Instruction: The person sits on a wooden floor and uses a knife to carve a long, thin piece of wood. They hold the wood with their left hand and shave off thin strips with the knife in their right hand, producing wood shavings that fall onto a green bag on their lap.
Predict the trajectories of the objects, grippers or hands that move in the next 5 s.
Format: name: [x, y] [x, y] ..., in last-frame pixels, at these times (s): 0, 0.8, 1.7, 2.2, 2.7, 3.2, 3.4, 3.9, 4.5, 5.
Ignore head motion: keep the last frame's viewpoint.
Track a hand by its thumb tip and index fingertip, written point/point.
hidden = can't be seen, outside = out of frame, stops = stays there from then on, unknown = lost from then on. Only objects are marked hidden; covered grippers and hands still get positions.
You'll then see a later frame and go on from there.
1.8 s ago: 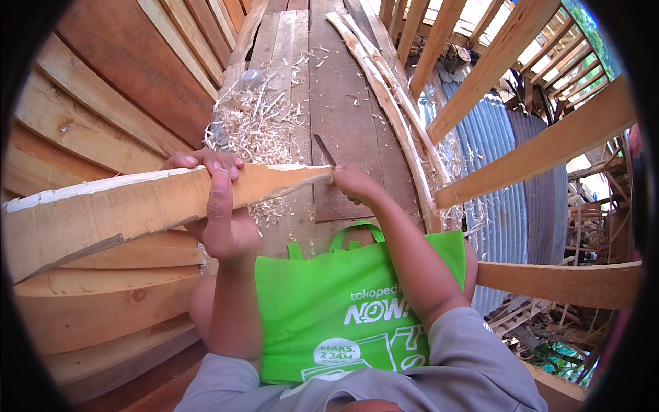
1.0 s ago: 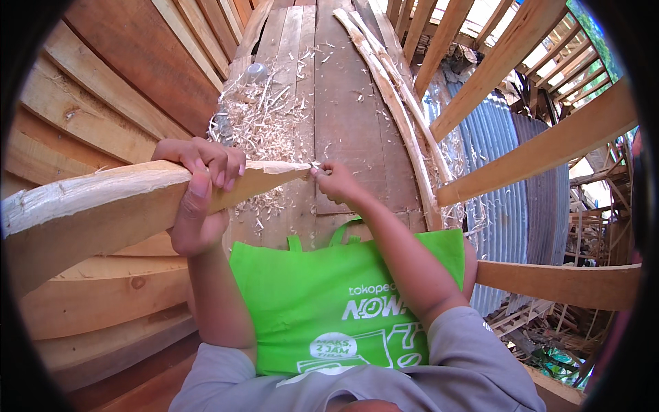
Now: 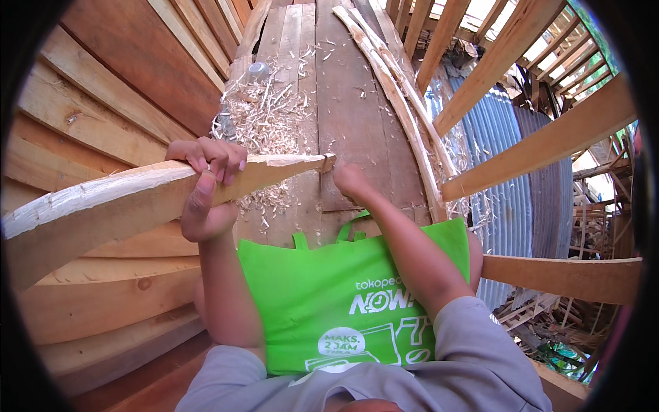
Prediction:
long tapered wooden plank: [165, 191] [167, 200] [165, 204] [164, 200] [159, 192] [157, 192] [154, 194] stops
carving knife: [329, 158] [334, 158] [333, 160] [345, 166] [372, 151] [389, 173] [386, 173] [381, 165] [355, 173] [347, 169]
left hand: [212, 183]/[201, 168] [219, 206]/[206, 185] [224, 207]/[211, 191] [221, 204]/[207, 185] [200, 166]/[182, 156] [199, 161]/[179, 152] [200, 162]/[180, 153] [199, 166]/[181, 155] [203, 161]/[182, 154] [201, 167]/[182, 159]
right hand: [336, 160]/[339, 177] [340, 161]/[342, 181] [342, 160]/[344, 180] [348, 171]/[355, 180] [367, 169]/[372, 175] [370, 201]/[376, 194] [368, 200]/[375, 194] [360, 197]/[363, 191] [360, 192]/[361, 187] [353, 181]/[357, 180]

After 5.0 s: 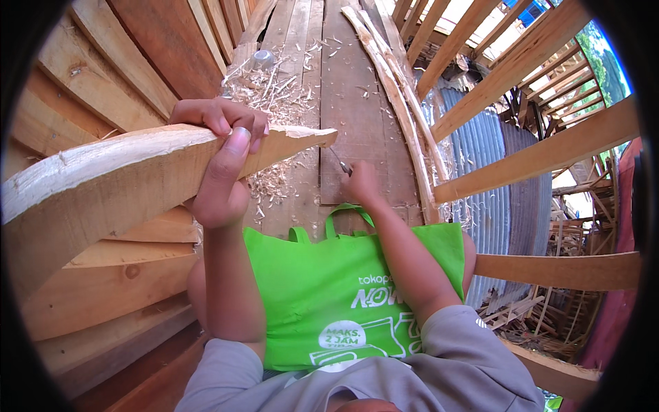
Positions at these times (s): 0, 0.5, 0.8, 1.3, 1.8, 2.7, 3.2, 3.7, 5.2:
long tapered wooden plank: [175, 163] [178, 161] [171, 161] [149, 134] [141, 147] [127, 98] [144, 115] [155, 132] [170, 143]
carving knife: [343, 165] [343, 151] [360, 151] [329, 156] [306, 160] [321, 158] [330, 161] [319, 162] [318, 155]
left hand: [239, 134]/[217, 121] [240, 143]/[220, 127] [249, 139]/[231, 126] [258, 135]/[243, 120] [254, 142]/[237, 126] [263, 140]/[245, 123] [253, 136]/[240, 117] [254, 140]/[238, 114] [227, 145]/[210, 118]
right hand: [348, 177]/[352, 177] [345, 162]/[352, 165] [356, 153]/[360, 154] [333, 176]/[334, 174] [321, 160]/[321, 176] [327, 169]/[323, 179] [334, 167]/[339, 188] [330, 160]/[330, 176] [323, 166]/[325, 171]

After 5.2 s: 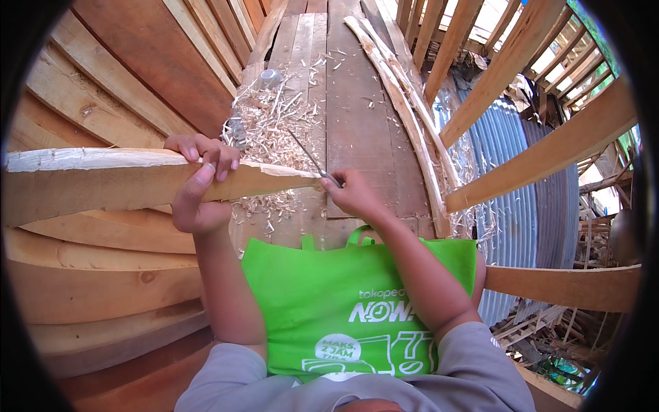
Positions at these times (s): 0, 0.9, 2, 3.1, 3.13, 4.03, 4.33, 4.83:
long tapered wooden plank: [160, 176] [162, 181] [158, 193] [159, 196] [159, 194] [159, 194] [163, 194] [157, 195]
carving knife: [320, 170] [316, 177] [311, 179] [327, 183] [327, 182] [324, 180] [328, 184] [313, 181]
left hand: [205, 174]/[190, 153] [206, 180]/[189, 156] [209, 208]/[195, 173] [208, 215]/[199, 194] [209, 214]/[200, 192] [209, 212]/[203, 194] [212, 209]/[205, 191] [208, 214]/[203, 194]
right hand: [325, 181]/[330, 185] [328, 177]/[330, 195] [329, 182]/[333, 201] [337, 184]/[340, 195] [336, 185]/[339, 195] [336, 184]/[338, 197] [332, 182]/[339, 196] [326, 180]/[334, 194]

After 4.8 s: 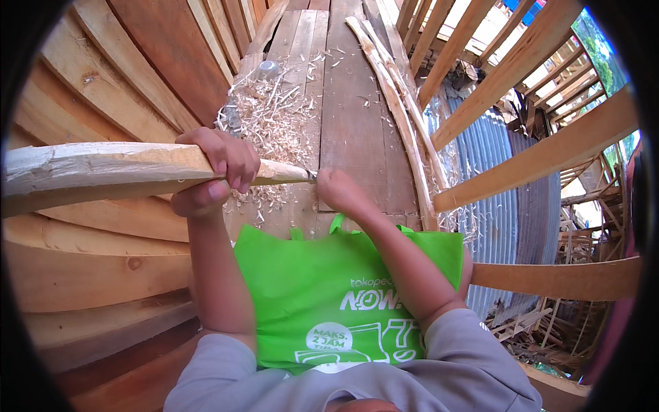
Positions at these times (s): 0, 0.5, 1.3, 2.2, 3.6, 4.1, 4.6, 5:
carving knife: [309, 173] [312, 171] [326, 174] [324, 175] [327, 176] [334, 176] [330, 174] [330, 165]
right hand: [324, 172]/[328, 187] [326, 171]/[330, 190] [336, 181]/[332, 197] [334, 176]/[332, 184] [338, 175]/[338, 193] [343, 184]/[343, 187] [335, 171]/[340, 188] [337, 172]/[342, 190]

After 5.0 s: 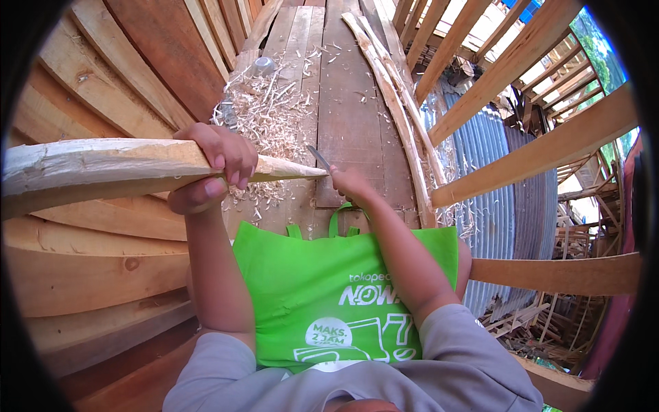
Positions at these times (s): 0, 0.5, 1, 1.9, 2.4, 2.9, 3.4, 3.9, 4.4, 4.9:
long tapered wooden plank: [165, 164] [168, 170] [147, 139] [157, 153] [164, 152] [164, 155] [161, 152] [158, 154] stops
carving knife: [324, 162] [328, 171] [324, 163] [315, 156] [314, 152] [308, 153] [308, 146] [312, 151] stops
left hand: [216, 188]/[210, 164] [216, 195]/[213, 170] [183, 176]/[200, 105] [224, 133]/[200, 130] [226, 142]/[207, 129] [226, 154]/[203, 135] [227, 125]/[202, 127] [218, 124]/[193, 129] [217, 124]/[192, 129] [211, 127]/[187, 132]
right hand: [332, 168]/[337, 186] [334, 181]/[338, 195] [327, 167]/[334, 185] [319, 160]/[322, 183] [320, 156]/[323, 180] [314, 157]/[313, 177] [316, 161]/[313, 180] stops

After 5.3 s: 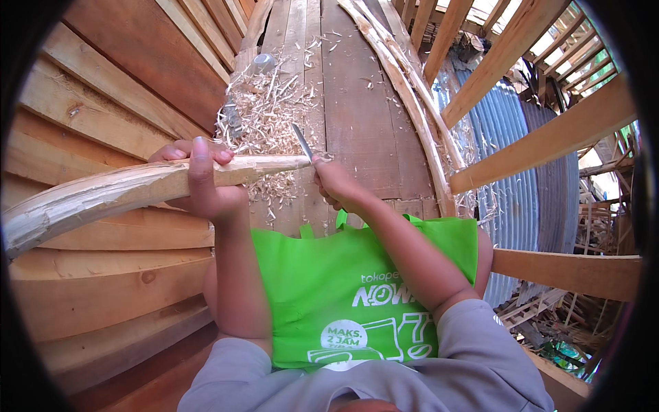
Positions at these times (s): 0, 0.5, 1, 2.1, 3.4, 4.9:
carving knife: [307, 148] [320, 151] [322, 151] [290, 152] [326, 155] [314, 157]
right hand: [318, 165]/[319, 185] [322, 160]/[325, 180] [326, 158]/[330, 177] [299, 161]/[309, 182] [323, 163]/[325, 180] [327, 168]/[328, 180]

